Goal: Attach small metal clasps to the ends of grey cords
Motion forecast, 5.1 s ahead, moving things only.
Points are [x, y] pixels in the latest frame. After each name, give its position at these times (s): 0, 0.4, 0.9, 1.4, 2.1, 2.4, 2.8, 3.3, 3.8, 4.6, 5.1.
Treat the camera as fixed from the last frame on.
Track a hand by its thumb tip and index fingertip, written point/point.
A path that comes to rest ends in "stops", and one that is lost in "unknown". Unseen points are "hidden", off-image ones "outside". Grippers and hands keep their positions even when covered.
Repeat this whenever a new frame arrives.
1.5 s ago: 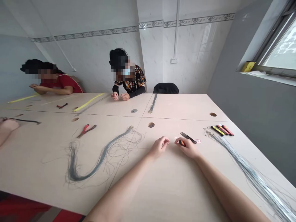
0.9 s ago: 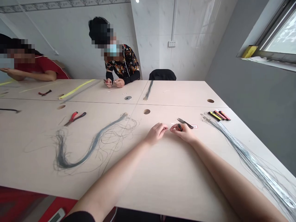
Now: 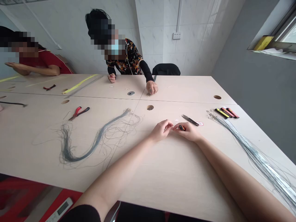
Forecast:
left hand: [172, 127]/[173, 128] [172, 127]/[173, 128] [172, 126]/[173, 128] [170, 131]/[169, 132] [170, 128]/[171, 130] [170, 129]/[170, 131] [170, 131]/[170, 133] stops

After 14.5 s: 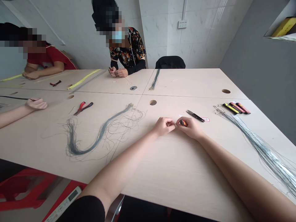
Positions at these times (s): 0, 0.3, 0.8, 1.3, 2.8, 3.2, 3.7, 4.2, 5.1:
thin grey cord with metal clasp: [176, 124] [175, 124] [176, 124] [176, 124] [172, 119] [174, 120] stops
left hand: [174, 127]/[173, 129] [174, 127]/[174, 129] [174, 126]/[173, 129] [174, 127]/[173, 129] [175, 119]/[170, 124] [177, 120]/[172, 125] stops
right hand: [179, 125]/[177, 127] [179, 125]/[178, 127] [179, 125]/[177, 127] [179, 125]/[178, 127] [181, 116]/[181, 127] [178, 122]/[180, 134] [178, 122]/[185, 136] stops

